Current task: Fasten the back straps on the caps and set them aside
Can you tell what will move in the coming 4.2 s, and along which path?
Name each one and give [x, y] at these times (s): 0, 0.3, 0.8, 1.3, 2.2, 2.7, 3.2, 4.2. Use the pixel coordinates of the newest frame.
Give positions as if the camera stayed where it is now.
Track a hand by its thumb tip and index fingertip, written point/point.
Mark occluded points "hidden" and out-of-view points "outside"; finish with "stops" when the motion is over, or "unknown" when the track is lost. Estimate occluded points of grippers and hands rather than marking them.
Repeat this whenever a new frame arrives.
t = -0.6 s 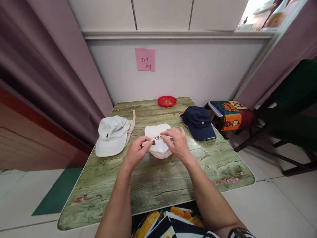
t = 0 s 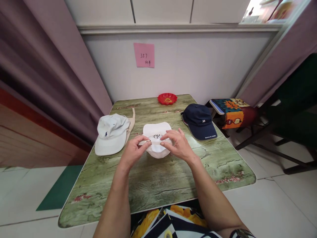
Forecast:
white cap with black CK lettering: [158, 140] [157, 140] [157, 142] [157, 141] [157, 141] [157, 141] [157, 141] [158, 126]
left hand: [151, 143]/[151, 142] [143, 136]/[138, 137] [153, 143]/[147, 142] [152, 141]/[147, 143] [150, 140]/[145, 142] [151, 141]/[147, 139] [152, 142]/[151, 135] [155, 125]/[155, 125]
right hand: [162, 143]/[162, 141] [164, 139]/[164, 141] [155, 142]/[154, 143] [156, 142]/[154, 142] [159, 139]/[158, 141] [155, 142]/[156, 141] [155, 141]/[154, 140] [162, 124]/[160, 126]

